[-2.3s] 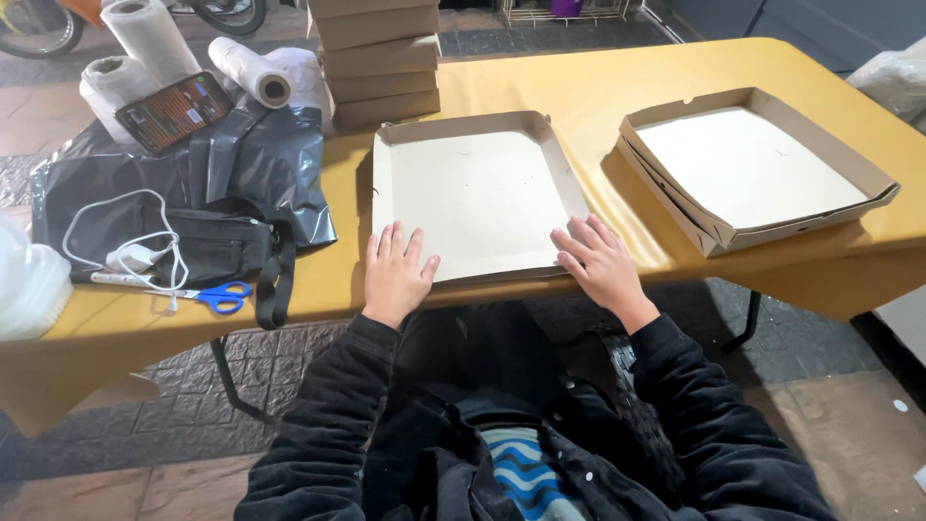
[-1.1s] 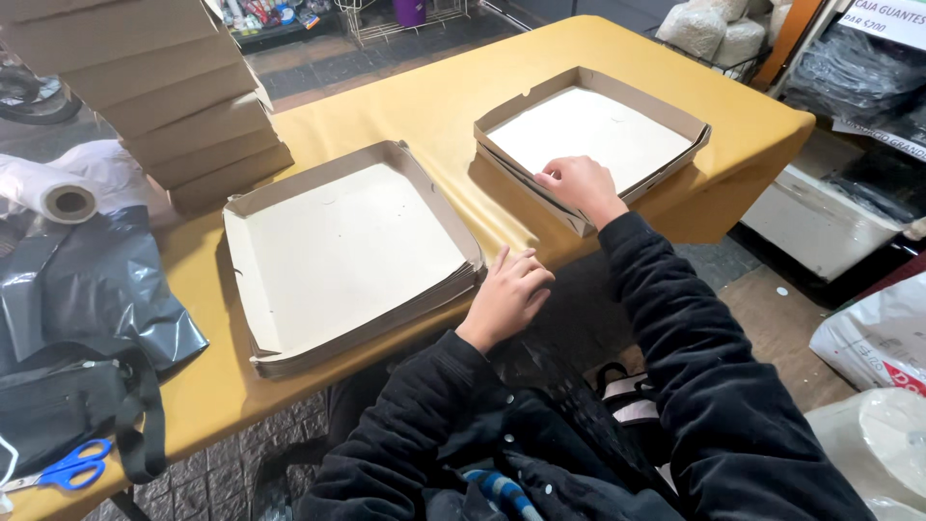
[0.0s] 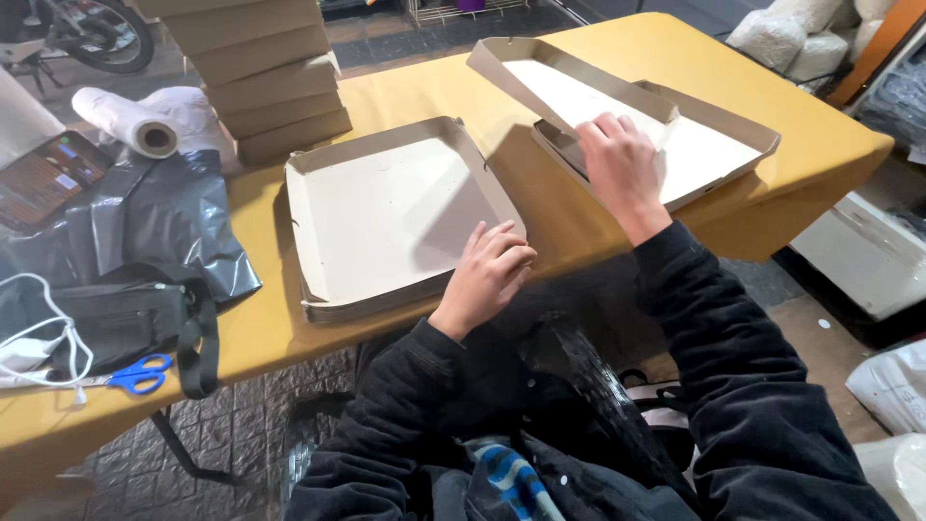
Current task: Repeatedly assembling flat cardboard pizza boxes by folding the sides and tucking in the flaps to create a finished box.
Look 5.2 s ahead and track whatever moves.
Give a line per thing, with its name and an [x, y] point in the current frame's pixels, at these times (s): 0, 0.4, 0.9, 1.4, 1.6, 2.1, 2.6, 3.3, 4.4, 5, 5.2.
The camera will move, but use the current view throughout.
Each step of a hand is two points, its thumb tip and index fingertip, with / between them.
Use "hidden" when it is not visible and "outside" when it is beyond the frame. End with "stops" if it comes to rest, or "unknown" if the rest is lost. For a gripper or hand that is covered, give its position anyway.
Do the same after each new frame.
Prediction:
cardboard pizza box tray: [572, 98] [439, 161] [399, 210] [398, 208] [394, 208] [394, 201] [392, 192] [382, 197] [381, 215] [408, 206] [418, 208]
left hand: [529, 274]/[534, 256] [461, 277]/[465, 261] [390, 280]/[381, 281] [468, 264]/[468, 256] [498, 251]/[500, 243] [496, 230]/[491, 239] [375, 256]/[376, 256] [334, 279]/[339, 280] [249, 284]/[268, 279] [391, 315]/[386, 313] [440, 313]/[438, 309]
right hand: [588, 141]/[589, 138] [502, 207]/[495, 207] [469, 258]/[468, 256] [500, 226]/[500, 215] [503, 225]/[503, 210] [506, 225]/[501, 211] [492, 218]/[483, 208] [344, 295]/[341, 286] [499, 279]/[498, 278] [566, 191]/[561, 179] [548, 193]/[548, 187]

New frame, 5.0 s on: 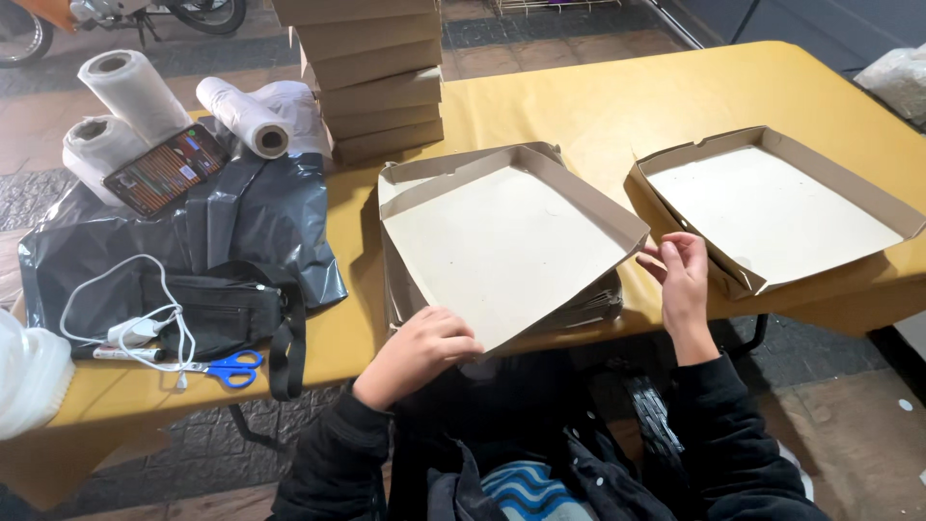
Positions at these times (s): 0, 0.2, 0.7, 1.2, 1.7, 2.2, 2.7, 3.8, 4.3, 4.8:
cardboard pizza box tray: [506, 243] [516, 246] [510, 236] [487, 235] [484, 237] [485, 237] [480, 238] [487, 240] stops
left hand: [479, 356]/[473, 351] [530, 363]/[527, 358] [603, 323]/[601, 315] [594, 292]/[594, 282] [578, 280]/[584, 256] [450, 290]/[448, 285] [409, 311]/[407, 313] [425, 319]/[415, 303] [426, 330]/[420, 298] [429, 333]/[421, 296]
right hand: [672, 248]/[669, 235] [652, 248]/[652, 240] [612, 276]/[616, 248] [601, 268]/[599, 238] [604, 271]/[599, 242] [549, 279]/[543, 260] [471, 314]/[465, 307] [495, 332]/[489, 320] [547, 326]/[548, 289] [558, 327]/[559, 290]

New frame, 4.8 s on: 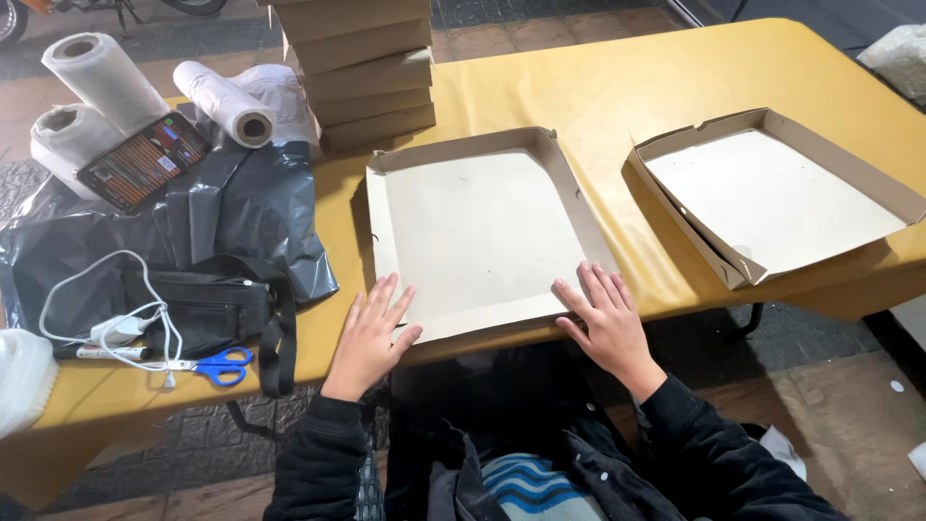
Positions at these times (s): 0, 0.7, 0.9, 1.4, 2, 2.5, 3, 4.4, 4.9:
left hand: [422, 328]/[414, 290] [420, 281]/[418, 260] [418, 233]/[418, 211] [417, 200]/[403, 167] [417, 199]/[395, 171] [419, 197]/[396, 172] [461, 269]/[451, 247] [575, 325]/[577, 301] [579, 335]/[582, 314]
right hand: [554, 319]/[555, 282] [563, 260]/[561, 244] [553, 199]/[547, 192] [542, 155]/[533, 146] [520, 166]/[527, 139] [520, 169]/[527, 139] [576, 211]/[574, 185] [754, 279]/[765, 271] [765, 267]/[761, 269]

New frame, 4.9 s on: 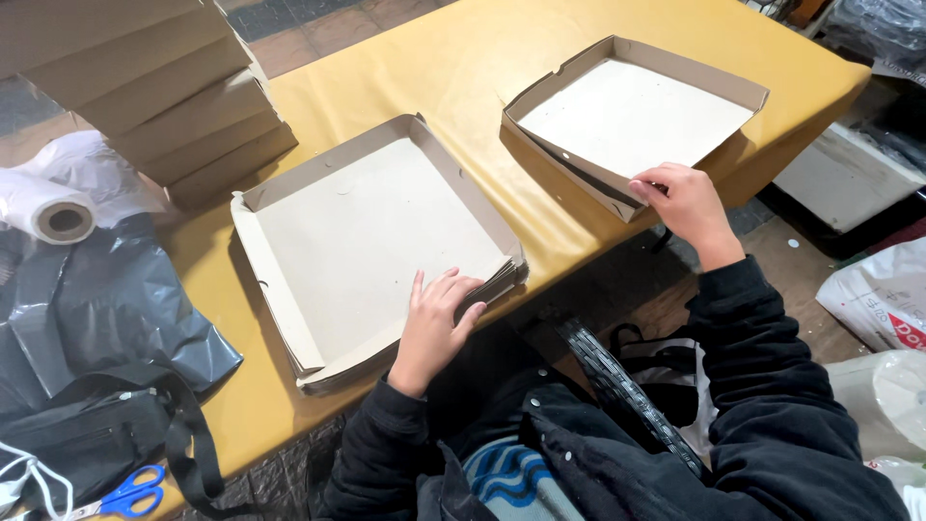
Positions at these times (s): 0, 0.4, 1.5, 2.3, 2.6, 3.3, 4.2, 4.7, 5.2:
cardboard pizza box tray: [634, 120] [633, 98] [381, 240] [364, 241] [363, 243] [358, 248] [368, 261] [385, 260] [383, 258]
left hand: [486, 306]/[484, 284] [478, 311]/[477, 287] [321, 343]/[288, 313] [304, 340]/[310, 343] [313, 335]/[306, 334] [315, 339]/[301, 331] [253, 337]/[279, 324] [284, 320]/[295, 313] [285, 347]/[278, 334]
right hand: [634, 184]/[632, 186] [653, 150]/[657, 154] [506, 256]/[507, 257] [487, 265]/[486, 260] [428, 306]/[423, 298] [379, 351]/[370, 345] [431, 307]/[417, 323] [466, 316]/[450, 313] [498, 258]/[485, 259]

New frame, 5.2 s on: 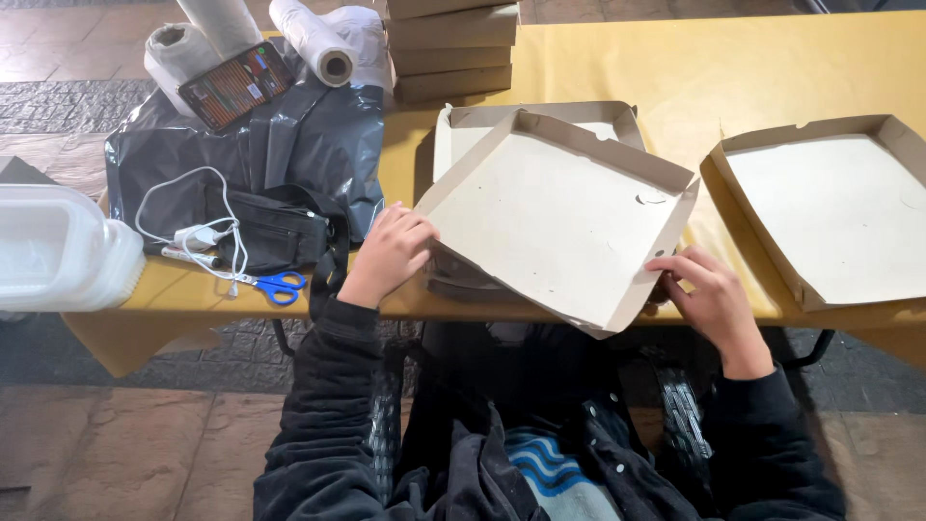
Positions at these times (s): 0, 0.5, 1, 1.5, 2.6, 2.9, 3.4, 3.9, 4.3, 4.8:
cardboard pizza box tray: [553, 221] [567, 224] [571, 233] [545, 225] [544, 177] [550, 173] [572, 180] [560, 187] [560, 187] [550, 197]
left hand: [433, 252]/[435, 238] [434, 286]/[460, 288] [467, 311]/[466, 307] [508, 319]/[500, 315] [630, 262]/[622, 260] [635, 252]/[619, 254] [457, 228]/[472, 235] [468, 256]/[460, 255] [474, 257]/[458, 253] [483, 264]/[459, 253]
right hand: [660, 275]/[648, 270] [695, 245]/[686, 228] [708, 299]/[689, 231] [683, 254]/[698, 216] [631, 257]/[655, 214] [640, 251]/[666, 210] [707, 245]/[707, 202] [698, 247]/[696, 202] [694, 246]/[694, 201] [680, 261]/[661, 227]

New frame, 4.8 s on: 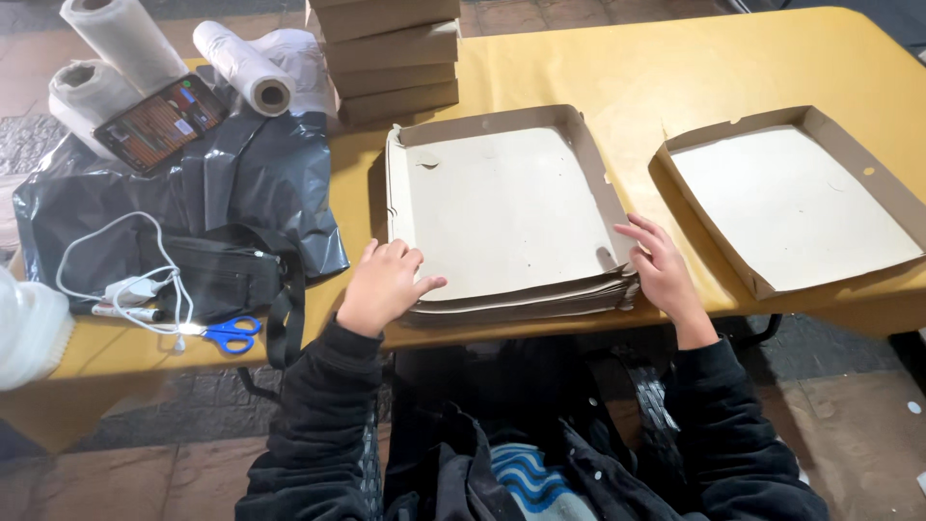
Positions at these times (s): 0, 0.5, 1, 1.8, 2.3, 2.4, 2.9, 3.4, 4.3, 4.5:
cardboard pizza box tray: [796, 200] [796, 200] [796, 200] [796, 200] [796, 200] [796, 200] [796, 200] [798, 196] [500, 191] [479, 219]
left hand: [443, 281]/[419, 271] [444, 300]/[412, 259] [438, 299]/[413, 256] [439, 290]/[419, 257] [472, 290]/[459, 260] [484, 292]/[472, 262] [504, 296]/[496, 279] [572, 304]/[572, 290] [588, 291]/[593, 270] [589, 287]/[588, 270]
right hand: [633, 259]/[612, 227] [604, 267]/[617, 226] [604, 284]/[605, 237] [612, 269]/[606, 236] [636, 265]/[635, 239] [642, 267]/[640, 242] [720, 255]/[726, 246] [752, 262]/[753, 262] [588, 276]/[585, 274] [584, 283]/[584, 277]

